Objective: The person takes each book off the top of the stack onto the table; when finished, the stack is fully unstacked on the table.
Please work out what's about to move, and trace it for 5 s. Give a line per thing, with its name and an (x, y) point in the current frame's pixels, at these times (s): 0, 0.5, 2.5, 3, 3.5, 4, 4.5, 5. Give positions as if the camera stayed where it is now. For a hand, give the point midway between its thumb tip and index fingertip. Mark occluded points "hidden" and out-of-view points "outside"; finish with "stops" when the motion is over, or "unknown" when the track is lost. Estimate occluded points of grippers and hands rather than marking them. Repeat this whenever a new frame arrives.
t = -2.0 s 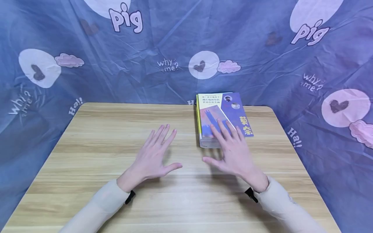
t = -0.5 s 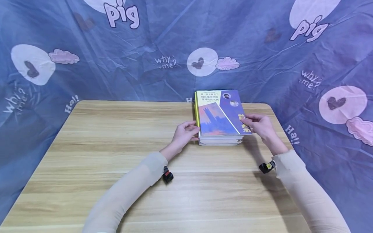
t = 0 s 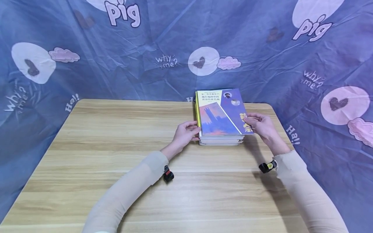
purple book with skyline cover: (224, 111) (232, 112) hidden hidden hidden (261, 121) stops
right hand: (249, 117) (260, 116) unknown

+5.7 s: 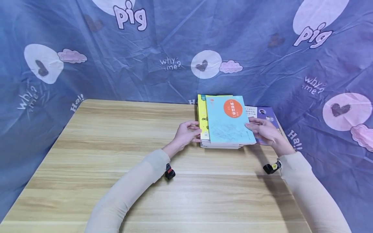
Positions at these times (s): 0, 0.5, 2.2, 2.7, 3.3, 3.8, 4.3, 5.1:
light blue book with orange circle: (229, 119) (246, 124) hidden hidden (278, 175) stops
right hand: (252, 122) (272, 129) unknown

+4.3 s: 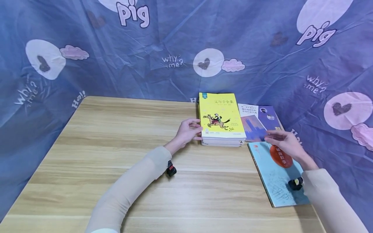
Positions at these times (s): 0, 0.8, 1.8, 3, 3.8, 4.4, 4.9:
yellow book with horse cartoon: (221, 115) (221, 115) (221, 116) (233, 123) (246, 167) (238, 174) (232, 179)
right hand: (271, 137) (271, 139) (245, 115) (256, 126) (274, 168) unknown

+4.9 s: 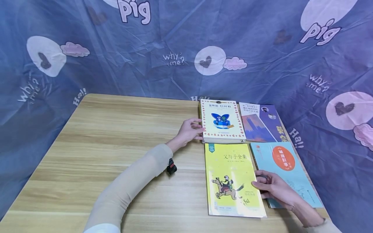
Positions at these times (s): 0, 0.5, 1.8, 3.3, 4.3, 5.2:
white book with blue butterfly: (221, 119) (221, 119) (224, 119) (189, 119) (181, 116) (182, 115)
left hand: (208, 126) (208, 125) (207, 125) (169, 121) (165, 119) (172, 117)
right hand: (256, 181) (261, 154) (243, 121) stops

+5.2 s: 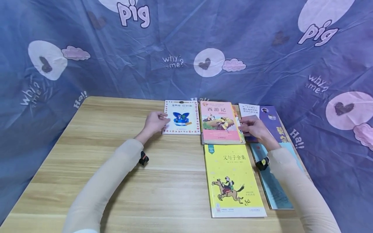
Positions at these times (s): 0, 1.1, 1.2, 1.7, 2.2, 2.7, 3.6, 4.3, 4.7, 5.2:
pink illustrated book: (220, 121) (220, 121) (220, 121) (214, 122) (201, 120) (187, 133) (181, 164) (184, 163) stops
left hand: (172, 119) (209, 126) (208, 126) (203, 125) (189, 126) (173, 140) (167, 171) (168, 169) (170, 152) (192, 131)

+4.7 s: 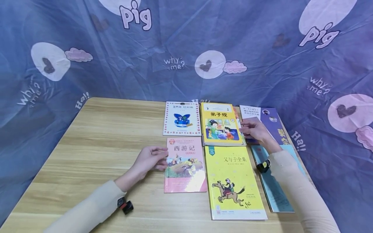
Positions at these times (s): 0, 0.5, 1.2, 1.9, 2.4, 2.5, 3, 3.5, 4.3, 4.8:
golden yellow book with two children: (221, 124) (221, 124) (222, 123) (219, 122) (206, 118) (201, 117) (174, 111) (151, 111) (145, 115) (145, 117)
left hand: (170, 153) (192, 132) (209, 130) (207, 129) (193, 123) (188, 122) (159, 118) (136, 116) (129, 120) (138, 118)

